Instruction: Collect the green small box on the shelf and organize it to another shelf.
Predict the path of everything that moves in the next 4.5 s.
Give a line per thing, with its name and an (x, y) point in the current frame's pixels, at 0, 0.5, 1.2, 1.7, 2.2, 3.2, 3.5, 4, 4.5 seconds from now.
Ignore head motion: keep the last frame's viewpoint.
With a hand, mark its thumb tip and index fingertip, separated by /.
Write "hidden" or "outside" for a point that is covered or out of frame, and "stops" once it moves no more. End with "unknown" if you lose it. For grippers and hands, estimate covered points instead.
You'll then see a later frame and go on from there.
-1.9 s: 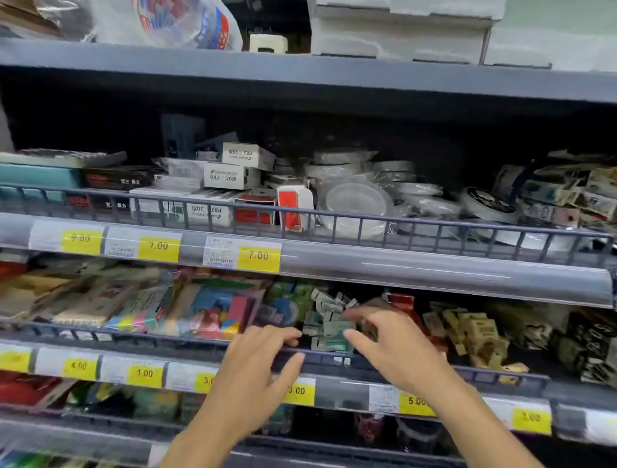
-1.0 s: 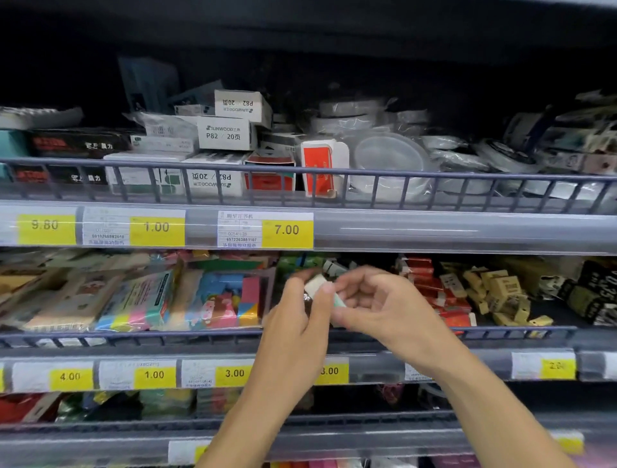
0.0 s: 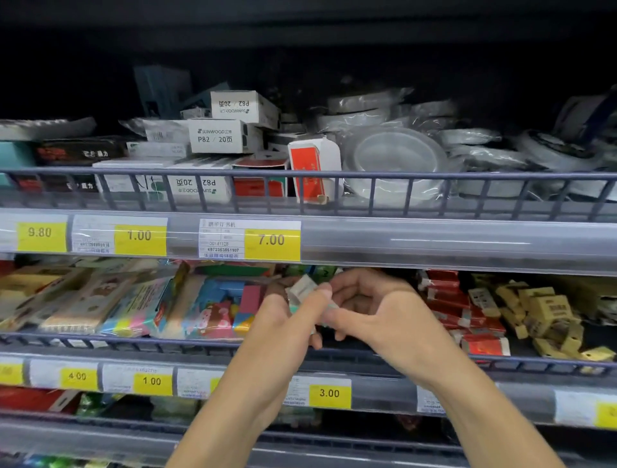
small green and white eraser box: (310, 295) (284, 305) hidden hidden hidden hidden hidden hidden hidden
small green and white eraser box: (346, 313) (347, 308) (293, 307) (295, 307) (290, 307) hidden hidden hidden hidden
small green and white eraser box: hidden hidden hidden (383, 290) (355, 285) (295, 314) stops
small green and white eraser box: hidden hidden hidden (380, 337) (380, 337) (380, 337) (381, 339) (326, 308) (305, 312)
left hand: (331, 288)/(318, 307) (293, 302)/(298, 301) (316, 297)/(306, 310) (321, 295)/(316, 307) (311, 286)/(320, 291) (321, 297)/(313, 296) (317, 292)/(315, 295) (317, 283)/(326, 288) (342, 333)/(334, 299)
right hand: (322, 314)/(324, 297) (335, 323)/(328, 293) (288, 351)/(283, 286) (364, 300)/(354, 277) (352, 293)/(350, 277) (369, 341)/(368, 311) (369, 345)/(371, 317) (334, 303)/(329, 286) (309, 309)/(312, 295)

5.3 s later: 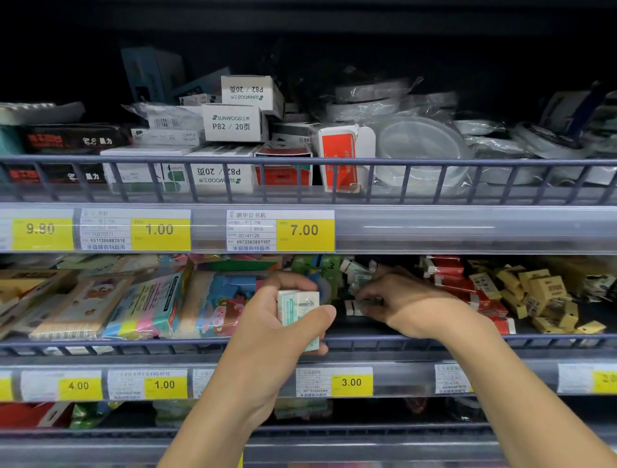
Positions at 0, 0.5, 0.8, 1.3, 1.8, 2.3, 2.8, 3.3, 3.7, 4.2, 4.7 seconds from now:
small green and white eraser box: (305, 317) (257, 343) (193, 452) outside outside hidden outside outside outside outside outside
small green and white eraser box: (359, 308) (348, 291) (310, 439) outside outside outside outside outside outside outside outside
left hand: (336, 308)/(317, 294) (296, 331)/(283, 310) (236, 430)/(227, 403) outside outside unknown
right hand: (358, 307)/(355, 309) (345, 297)/(342, 280) (309, 446)/(307, 414) outside outside outside outside outside outside outside outside

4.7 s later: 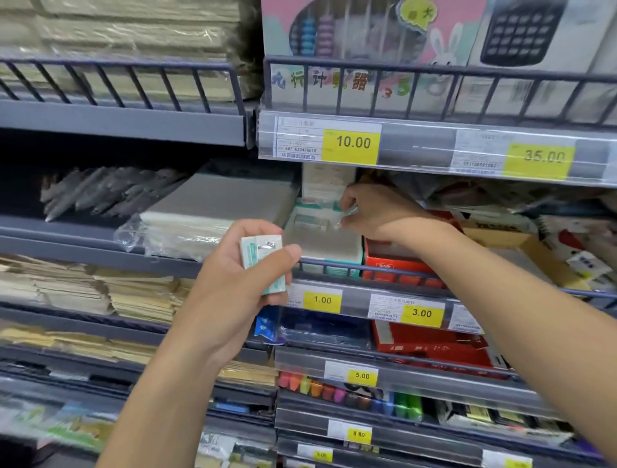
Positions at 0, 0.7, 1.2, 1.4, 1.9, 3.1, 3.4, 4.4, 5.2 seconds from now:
small green and white eraser box: hidden hidden hidden hidden hidden (259, 254) (259, 253) (307, 241) (355, 204)
small green and white eraser box: (267, 262) (263, 257) (267, 258) (274, 261) (296, 258) (313, 221) (306, 229) hidden (302, 222)
small green and white eraser box: (349, 209) (335, 225) hidden hidden hidden hidden hidden hidden hidden
left hand: (298, 250)/(281, 237) (291, 248)/(278, 234) (295, 249)/(283, 235) (302, 254)/(288, 238) (335, 273)/(310, 242) (281, 236)/(283, 239) (281, 238)/(286, 238) (291, 233)/(295, 241) (295, 245)/(294, 238)
right hand: (343, 218)/(340, 206) (350, 222)/(344, 220) (336, 227)/(337, 226) (324, 217)/(315, 210) (307, 257)/(302, 243) (313, 219)/(311, 211) (311, 226)/(305, 220) (315, 240)/(311, 233) (344, 211)/(333, 192)

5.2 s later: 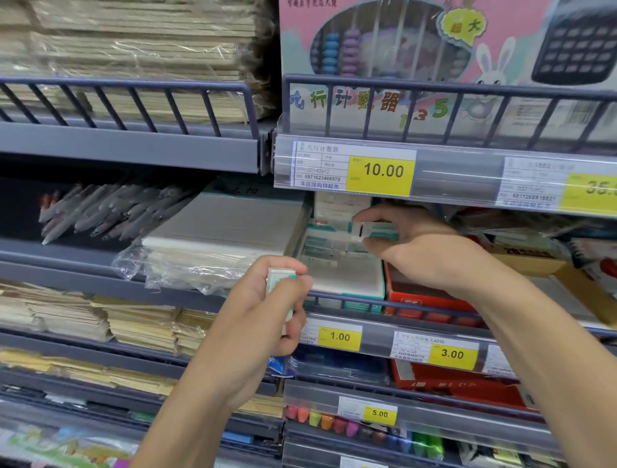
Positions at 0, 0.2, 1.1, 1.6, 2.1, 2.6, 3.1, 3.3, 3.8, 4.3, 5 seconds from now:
small green and white eraser box: hidden hidden hidden hidden (294, 303) (304, 293) (270, 285) (266, 285) (275, 285) (291, 287) (340, 255)
small green and white eraser box: (281, 288) (281, 298) (286, 303) (298, 312) (330, 291) (336, 273) (327, 258) (322, 270) hidden hidden hidden
small green and white eraser box: (375, 231) (364, 240) hidden hidden hidden hidden hidden hidden hidden hidden hidden
left hand: (313, 281)/(312, 273) (297, 289)/(312, 271) (303, 272)/(309, 270) (323, 275)/(329, 281) (310, 264)/(328, 286) (329, 281)/(328, 277) (297, 279)/(303, 277) (294, 281)/(301, 278) (291, 289)/(305, 273) (298, 275)/(314, 291) (314, 271)/(319, 276)
right hand: (363, 238)/(351, 217) (355, 245)/(344, 227) (358, 262)/(346, 259) (318, 297)/(295, 275) (332, 287)/(329, 264) (342, 270)/(336, 259) (316, 252)/(320, 246) (312, 263)/(316, 262) (318, 267)/(311, 259) (310, 259)/(309, 261) (332, 237)/(323, 236)

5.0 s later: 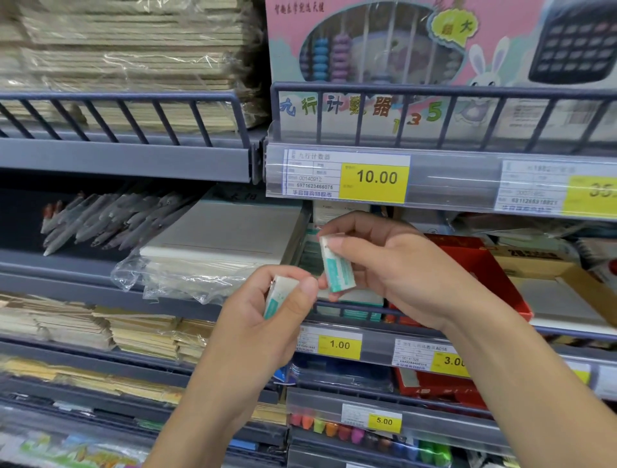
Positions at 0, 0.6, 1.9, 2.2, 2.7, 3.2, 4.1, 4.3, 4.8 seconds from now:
small green and white eraser box: (279, 295) (282, 285) (293, 286) (290, 287) (307, 271) (315, 277) (308, 290) (307, 293) hidden
small green and white eraser box: (336, 262) (331, 270) hidden hidden hidden hidden hidden (345, 302) hidden
left hand: (308, 281)/(315, 285) (319, 274)/(319, 271) (311, 292)/(309, 270) (305, 296)/(302, 274) (307, 279)/(293, 262) (310, 313)/(314, 294) (265, 331)/(275, 312) (275, 396)/(283, 392) outside
right hand: (328, 245)/(318, 244) (333, 292)/(320, 253) (358, 273)/(345, 270) (351, 271)/(346, 270) (332, 278)/(320, 260) (320, 273)/(320, 267) (324, 299)/(317, 287) (356, 416)/(347, 402) outside

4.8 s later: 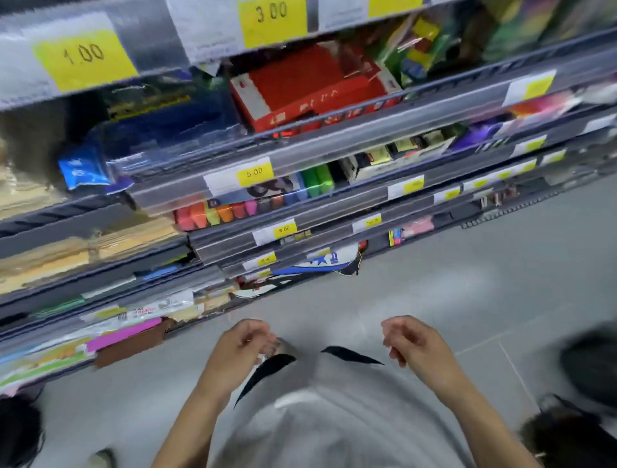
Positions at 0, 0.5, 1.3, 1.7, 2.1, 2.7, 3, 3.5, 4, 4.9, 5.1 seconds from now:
left hand: (261, 333)/(270, 331) (371, 334)/(379, 334) (537, 205)/(539, 205) (585, 192)/(580, 192) outside outside outside outside outside outside outside
right hand: (388, 334)/(383, 335) (505, 357)/(499, 354) outside outside outside outside outside outside outside outside outside

